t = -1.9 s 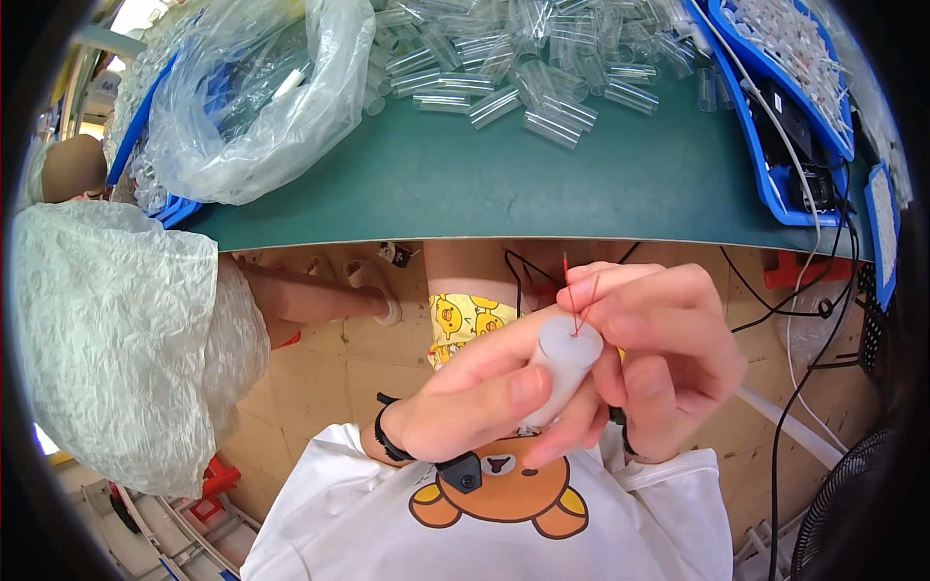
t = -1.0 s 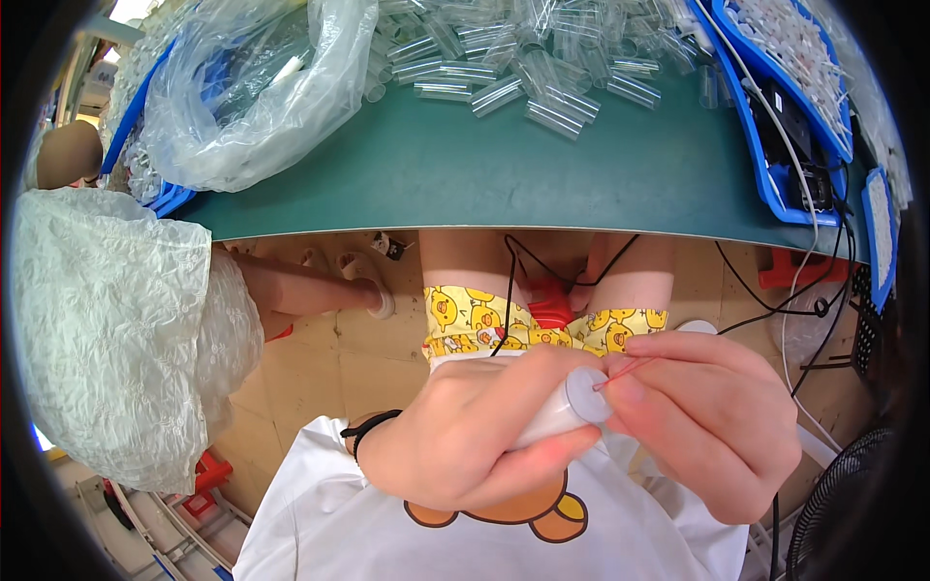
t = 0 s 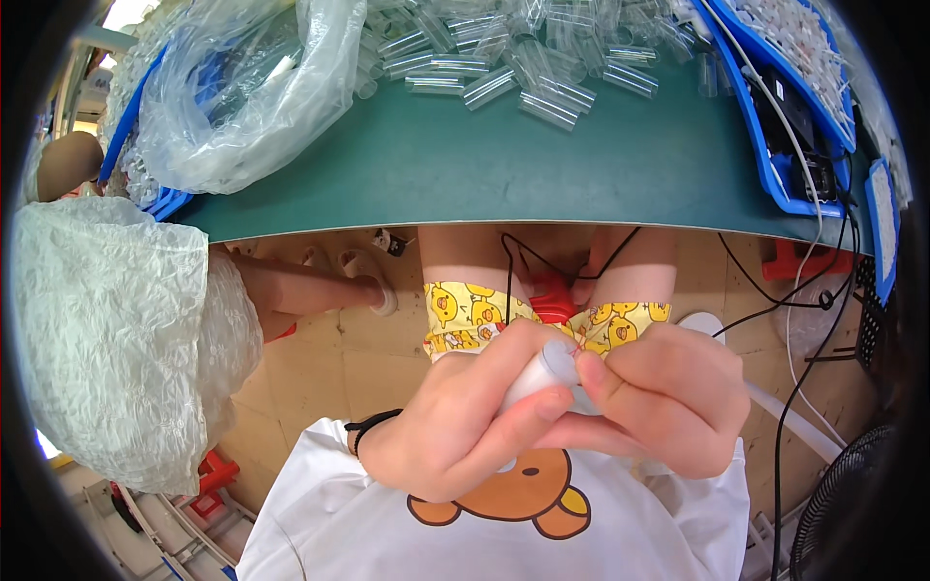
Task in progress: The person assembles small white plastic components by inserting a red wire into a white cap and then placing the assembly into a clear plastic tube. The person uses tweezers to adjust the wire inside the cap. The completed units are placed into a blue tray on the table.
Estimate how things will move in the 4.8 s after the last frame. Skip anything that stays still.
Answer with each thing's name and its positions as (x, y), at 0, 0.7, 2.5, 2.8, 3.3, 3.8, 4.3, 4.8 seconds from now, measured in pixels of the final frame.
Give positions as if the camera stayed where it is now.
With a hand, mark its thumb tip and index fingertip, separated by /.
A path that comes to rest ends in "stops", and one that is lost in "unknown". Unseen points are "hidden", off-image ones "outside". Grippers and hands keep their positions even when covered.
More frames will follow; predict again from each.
white cylinder assembly in clear tube with red wires: (541, 378) (559, 367) (519, 368) (516, 364) (510, 378) (501, 372) (520, 355) (585, 386)
left hand: (546, 398)/(561, 360) (536, 387)/(571, 343) (471, 346)/(539, 299) (466, 348)/(517, 290) (458, 370)/(495, 315) (462, 405)/(499, 303) (461, 338)/(558, 298) (537, 398)/(563, 328)
right hand: (573, 397)/(596, 360) (554, 391)/(614, 340) (477, 421)/(547, 361) (478, 419)/(544, 360) (473, 421)/(526, 373) (487, 419)/(538, 336) (500, 445)/(572, 305) (536, 459)/(615, 335)

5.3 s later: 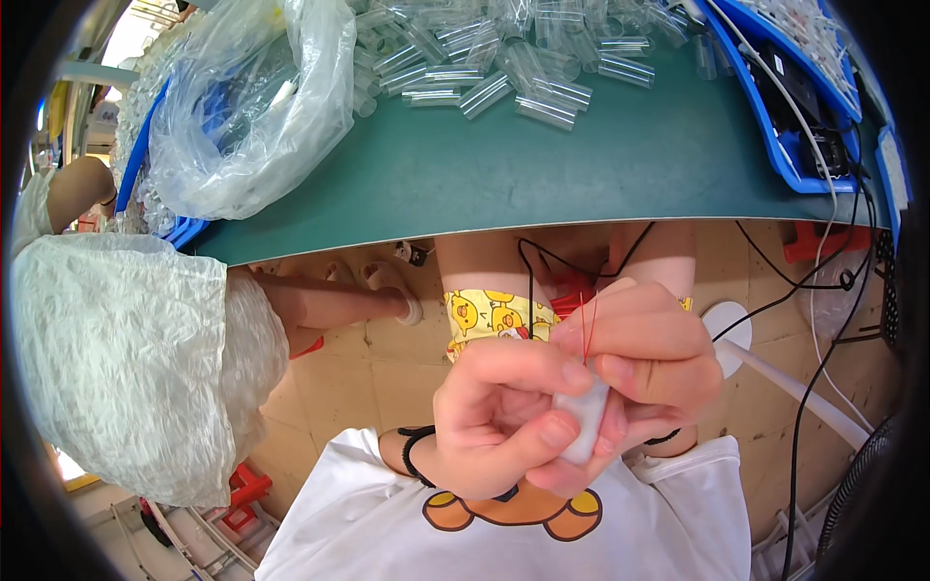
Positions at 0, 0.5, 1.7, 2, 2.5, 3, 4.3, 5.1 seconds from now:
white cylinder assembly in clear tube with red wires: (581, 413) (550, 394) (563, 379) (551, 385) (552, 395) (563, 399) (522, 344) (518, 357)
left hand: (559, 422)/(561, 384) (506, 412)/(496, 351) (527, 398)/(516, 294) (506, 416)/(495, 306) (528, 429)/(503, 344) (537, 422)/(527, 357) (486, 359)/(429, 216) (486, 389)/(472, 300)
right hand: (516, 459)/(610, 367) (477, 452)/(580, 331) (560, 505)/(553, 300) (541, 505)/(571, 317) (512, 490)/(570, 334) (531, 496)/(582, 337) (524, 399)/(619, 307) (513, 405)/(540, 392)

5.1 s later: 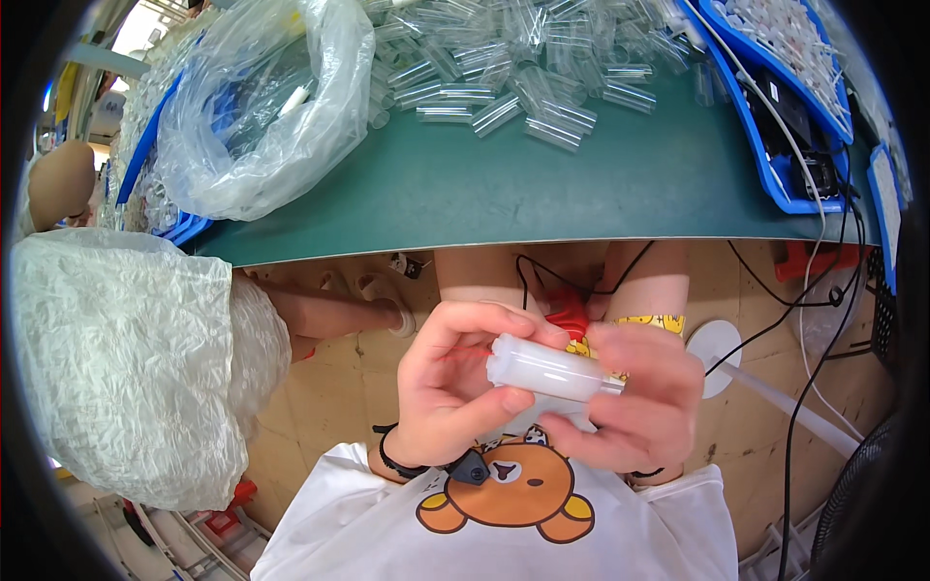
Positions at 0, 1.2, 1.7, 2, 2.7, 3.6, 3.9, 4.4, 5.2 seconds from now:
white cylinder assembly in clear tube with red wires: (546, 369) (549, 316) (320, 189) (285, 163) (258, 145) stops
clear plastic tube: (496, 115) (496, 115) (496, 115) (496, 115) (496, 115) (548, 170) (548, 170) (542, 160) (523, 141)
white foam cylinder: hidden hidden hidden hidden outside outside outside outside (502, 234)
left hand: (525, 399)/(517, 318) (503, 332)/(538, 272) (261, 212)/(272, 189) (228, 192)/(237, 169) (493, 179)/(493, 134) (557, 174)/(543, 145) (564, 181)/(547, 152) (558, 185)/(545, 143) (511, 239)/(500, 190)
right hand: (544, 413)/(579, 399) (524, 363)/(552, 360) (485, 359)/(483, 308) (480, 368)/(471, 340) (513, 352)/(510, 332) (662, 210)/(673, 197) outside outside (712, 32)/(717, 27)

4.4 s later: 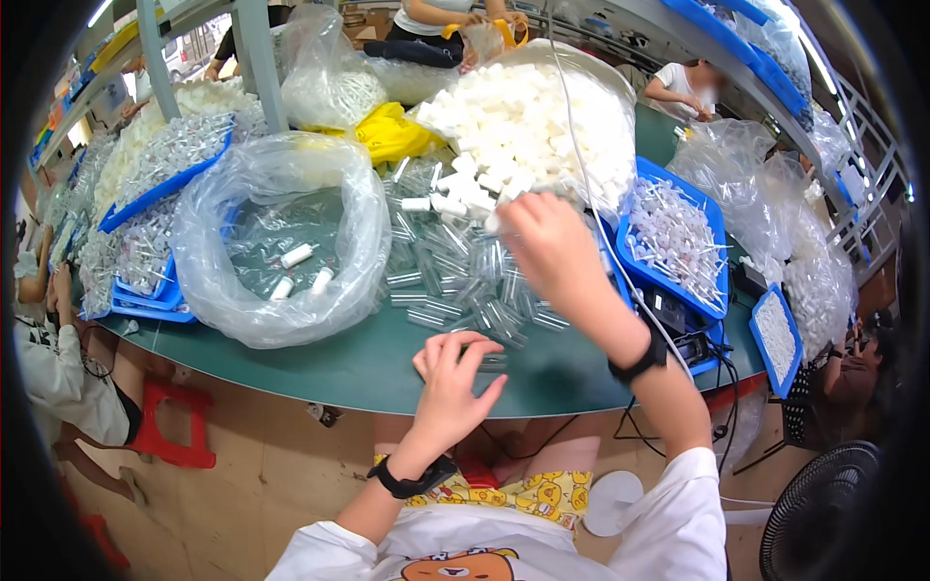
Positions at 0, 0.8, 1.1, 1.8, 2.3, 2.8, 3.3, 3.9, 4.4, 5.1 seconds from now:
white foam cylinder: (494, 222) (466, 408) (459, 421) (442, 415) (448, 422) (449, 449) (470, 468) (462, 500) (469, 544) (511, 547)
white cap with stem and red wires: hidden hidden hidden (650, 296) (548, 437) (524, 444) (512, 464) (486, 504) (499, 533) (548, 526)
left hand: (498, 378)/(494, 351) (468, 412)/(463, 380) (461, 422)/(459, 405) (444, 415)/(445, 392) (456, 432)/(443, 404) (459, 455)/(446, 440) (477, 477)/(470, 461) (466, 497)/(453, 485) (473, 544)/(458, 529) (508, 550)/(505, 530)
right hand: (518, 240)/(508, 221) (621, 265)/(626, 260) (631, 239)/(642, 234) (645, 304)/(643, 275) (538, 450)/(543, 415) (525, 449)/(529, 429) (515, 470)/(516, 450) (487, 507)/(484, 489) (499, 538)/(493, 523) (549, 533)/(543, 517)

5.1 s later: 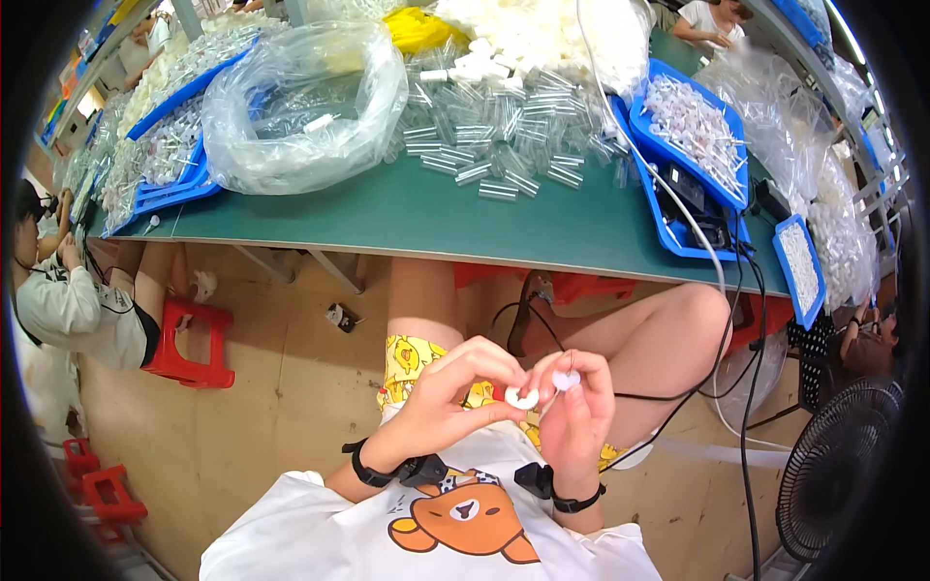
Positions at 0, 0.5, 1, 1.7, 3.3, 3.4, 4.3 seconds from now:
white foam cylinder: (520, 397) (510, 382) (526, 374) (537, 384) (506, 352) (508, 351) (579, 261)
white cap with stem and red wires: (565, 381) (559, 374) (584, 380) (592, 387) (554, 370) (556, 368) (645, 276)
left hand: (519, 417)/(516, 383) (515, 405)/(508, 352) (532, 400)/(519, 342) (538, 400)/(525, 354) (503, 359)/(503, 331) (505, 359)/(504, 332) (567, 275)/(577, 237)
right hand: (566, 391)/(560, 369) (557, 385)/(559, 355) (583, 398)/(586, 364) (589, 405)/(593, 373) (531, 374)/(533, 347) (533, 373)/(535, 345) (624, 290)/(633, 254)

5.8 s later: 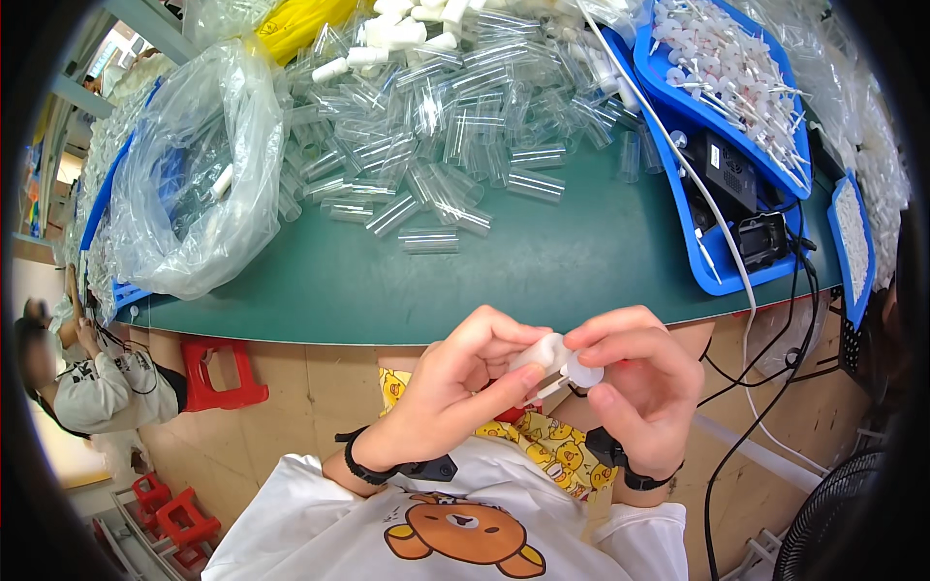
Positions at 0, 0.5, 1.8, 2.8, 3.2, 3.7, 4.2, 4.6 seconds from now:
white foam cylinder: (539, 357) (544, 369) (535, 389) (443, 344) (296, 329) (173, 362) (175, 355) (178, 355)
white cap with stem and red wires: (581, 370) (599, 417) (569, 378) (499, 317) (508, 298) (498, 270) stops
left hand: (528, 378)/(542, 344) (529, 384)/(543, 352) (538, 400)/(546, 369) (434, 363)/(451, 333) (292, 342)/(298, 325) (169, 372)/(168, 357) (171, 365)/(170, 349) (175, 365)/(173, 350)
right hand: (582, 394)/(587, 356) (589, 443)/(639, 352) (569, 398)/(593, 340) (497, 334)/(524, 263) (510, 303)/(530, 239) (497, 272)/(509, 217) stops

